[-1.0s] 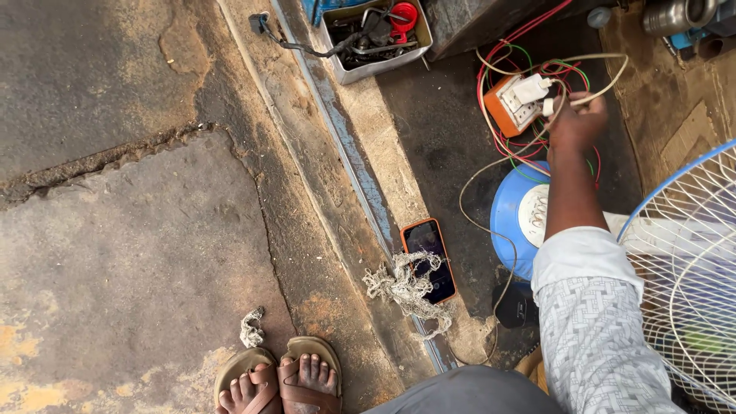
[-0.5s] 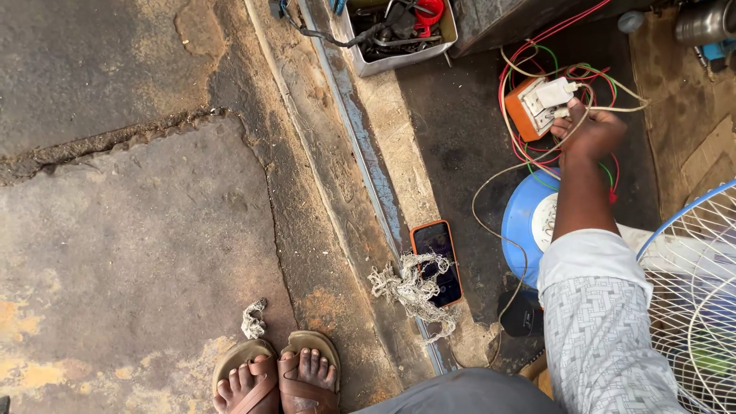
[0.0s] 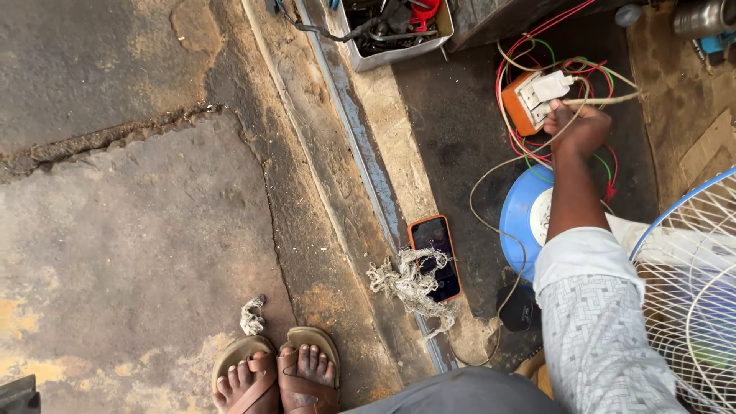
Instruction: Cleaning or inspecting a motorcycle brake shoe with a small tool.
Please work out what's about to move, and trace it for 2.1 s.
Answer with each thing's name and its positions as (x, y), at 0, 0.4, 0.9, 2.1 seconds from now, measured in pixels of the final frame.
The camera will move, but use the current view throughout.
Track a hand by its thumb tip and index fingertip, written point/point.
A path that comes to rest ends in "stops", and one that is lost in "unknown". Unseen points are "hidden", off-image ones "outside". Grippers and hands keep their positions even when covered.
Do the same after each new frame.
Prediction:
white electrical plug with cord: (549, 107) (576, 94) stops
curved motorcycle brake shoe: (16, 397) (21, 395) (67, 283) (352, 413)
orange hacksaw blade: hidden hidden (84, 271) outside
left hand: (265, 383)/(247, 387) (273, 363)/(257, 353) (86, 342)/(65, 307) outside/(382, 343)
right hand: (558, 100)/(559, 104) (564, 118)/(585, 105) (604, 231)/(597, 214) outside

